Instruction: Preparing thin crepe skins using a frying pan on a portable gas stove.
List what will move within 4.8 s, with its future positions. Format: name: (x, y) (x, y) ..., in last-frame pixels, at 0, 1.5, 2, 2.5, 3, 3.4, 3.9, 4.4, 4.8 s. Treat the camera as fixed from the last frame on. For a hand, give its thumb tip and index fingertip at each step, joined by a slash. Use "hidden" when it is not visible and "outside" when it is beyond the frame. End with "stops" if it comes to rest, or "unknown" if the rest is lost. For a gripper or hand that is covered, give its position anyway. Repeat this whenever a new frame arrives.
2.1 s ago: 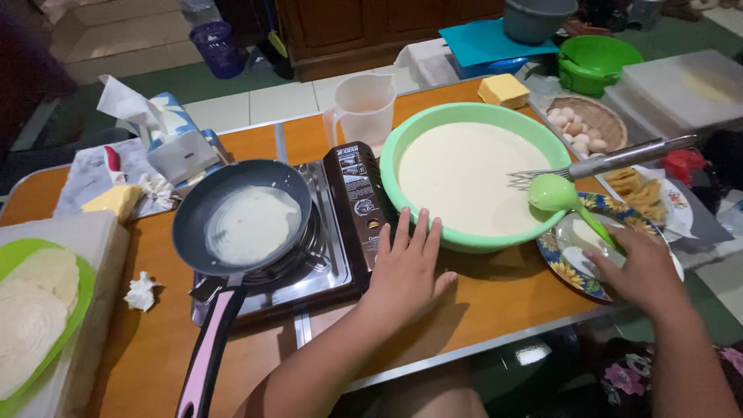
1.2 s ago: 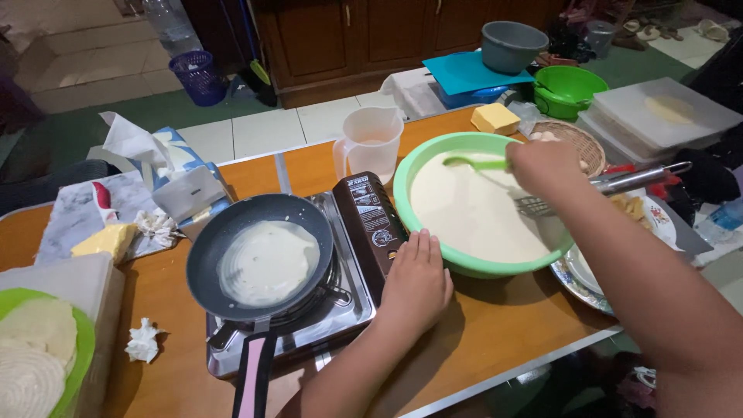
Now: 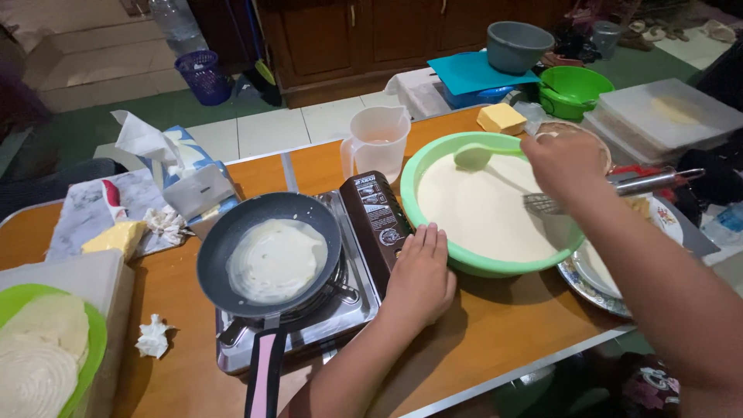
green plastic ladle: (499, 152) (518, 159) (535, 216) (531, 159) (539, 108) (512, 181) (511, 173) (510, 199) (529, 154)
left hand: (447, 270)/(438, 232) (452, 281)/(430, 228) (452, 284)/(431, 228) stops
right hand: (540, 152)/(535, 149) (560, 164)/(557, 161) (561, 212)/(558, 201) (583, 171)/(586, 150) (598, 126)/(598, 119) (558, 187)/(551, 174) (558, 181)/(538, 170) (556, 203)/(553, 187) (582, 172)/(581, 151)

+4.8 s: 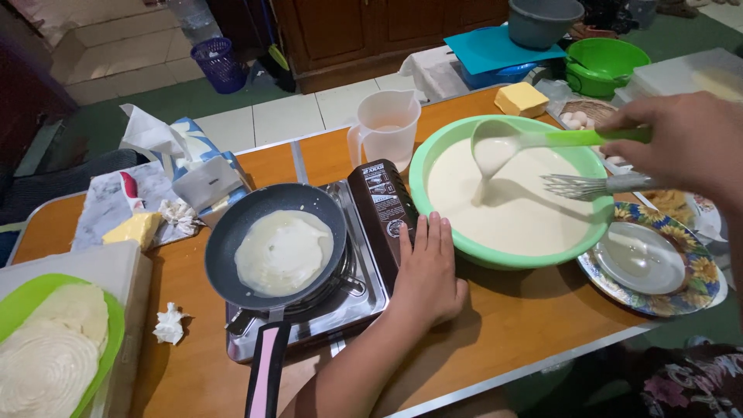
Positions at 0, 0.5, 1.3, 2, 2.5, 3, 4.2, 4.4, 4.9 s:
green plastic ladle: (546, 139) (510, 140) (531, 162) (583, 217) (539, 174) (504, 154) (550, 180) (579, 203) (608, 215)
right hand: (604, 158)/(605, 134) (561, 154)/(550, 148) (582, 179)/(582, 166) (622, 220)/(620, 204) (594, 188)/(596, 174) (552, 156)/(538, 151) (610, 198)/(608, 195) (641, 222)/(635, 215) (661, 250)/(666, 237)

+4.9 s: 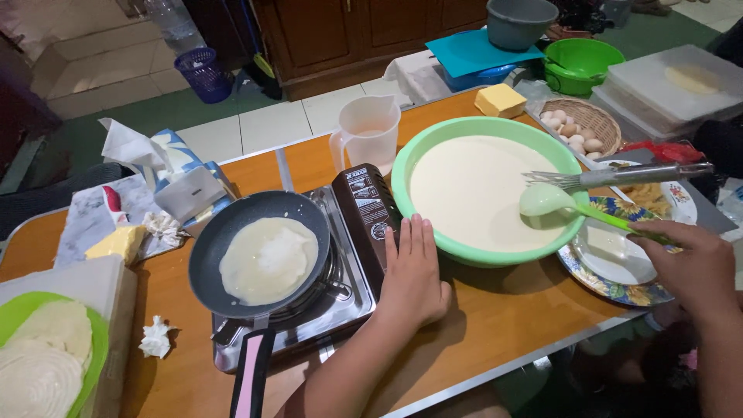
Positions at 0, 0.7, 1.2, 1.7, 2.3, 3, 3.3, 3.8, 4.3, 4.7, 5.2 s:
green plastic ladle: (586, 210) (520, 146) (495, 198) (518, 168) (500, 153) (506, 201) (521, 164) (504, 145) (502, 206) (502, 191) (543, 184)
right hand: (638, 242)/(642, 229) (563, 167)/(559, 165) (525, 202)/(529, 193) (576, 188)/(577, 171) (545, 162)/(545, 155) (552, 208)/(551, 193) (576, 186)/(576, 166) (554, 155)/(549, 155) (534, 212)/(541, 200) (548, 209)/(553, 192) (611, 211)/(606, 204)

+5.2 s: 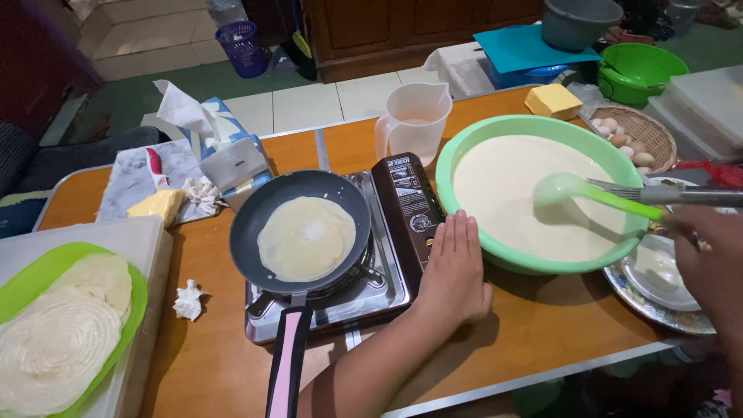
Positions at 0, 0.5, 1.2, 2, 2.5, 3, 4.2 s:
green plastic ladle: (597, 195) (600, 192) (552, 183) (583, 156) (563, 139) (507, 157) (584, 154)
right hand: (671, 231)/(667, 224) (666, 231)/(667, 223) (576, 199)/(579, 184) (633, 187)/(643, 164) (599, 147)/(602, 158) (546, 166)/(543, 172) (628, 154)/(635, 149)

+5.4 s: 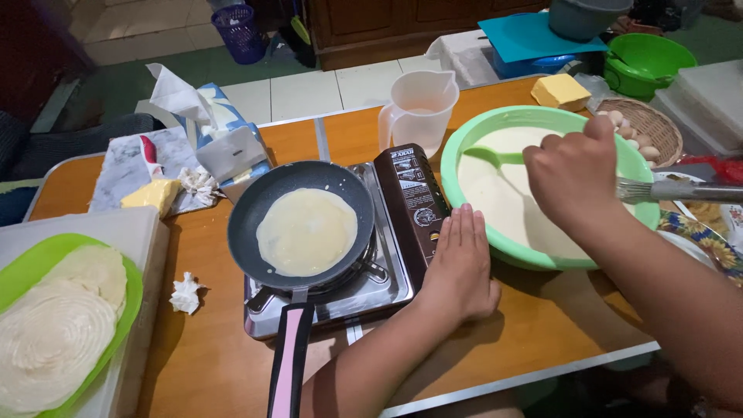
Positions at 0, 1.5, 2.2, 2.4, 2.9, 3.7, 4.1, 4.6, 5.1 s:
green plastic ladle: (504, 158) (525, 132) (522, 198) (545, 220) (585, 186) (581, 209) (578, 176) (553, 212) (552, 215)
metal wire whisk: (676, 192) (676, 192) (676, 192) (676, 192) (676, 192) (676, 192) (641, 208) (571, 228) (571, 228)
left hand: (490, 278)/(471, 212) (489, 278)/(471, 212) (490, 279)/(472, 214) (490, 280)/(472, 214) (487, 281)/(473, 214) (488, 282)/(472, 215) (488, 281)/(473, 215) (489, 282)/(473, 215) (550, 241)/(537, 173)
right hand: (544, 159)/(546, 170) (565, 146)/(563, 167) (570, 200)/(571, 201) (606, 226)/(602, 213) (650, 188)/(637, 185) (617, 222)/(629, 208) (634, 195)/(644, 178) (604, 221)/(605, 216) (589, 219)/(579, 194)

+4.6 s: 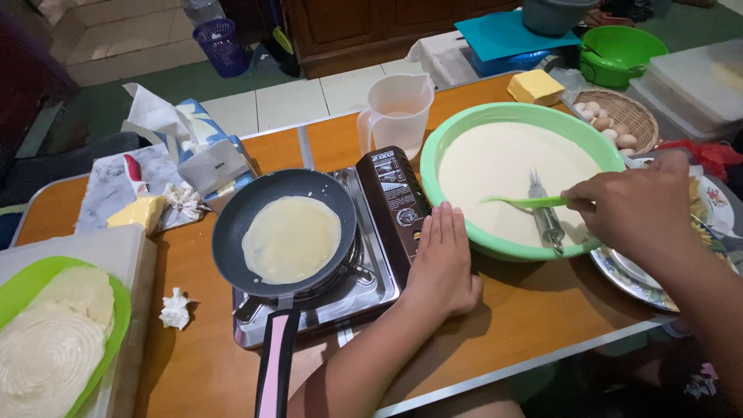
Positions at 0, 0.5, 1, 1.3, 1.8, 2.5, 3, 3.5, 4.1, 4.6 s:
green plastic ladle: (528, 203) (525, 206) (491, 184) (470, 169) (460, 174) (460, 176) (465, 177) (464, 172) stops
metal wire whisk: (544, 216) (544, 216) (538, 200) (546, 184) (532, 153) (583, 195) (522, 146) (551, 171) (502, 168) (546, 157)
left hand: (470, 276)/(450, 210) (523, 231)/(506, 166) (507, 199)/(501, 176) (476, 184)/(475, 162) (465, 184)/(465, 166) (463, 196)/(468, 178) (465, 197)/(473, 184) (463, 198)/(473, 183) stops
right hand: (575, 209)/(577, 203) (559, 208)/(549, 184) (526, 209)/(562, 177) (566, 200)/(575, 176) (533, 159)/(562, 148) (596, 206)/(617, 181) (523, 152)/(540, 139) (537, 162)/(551, 142) (514, 171)/(540, 158) (544, 164)/(571, 156)

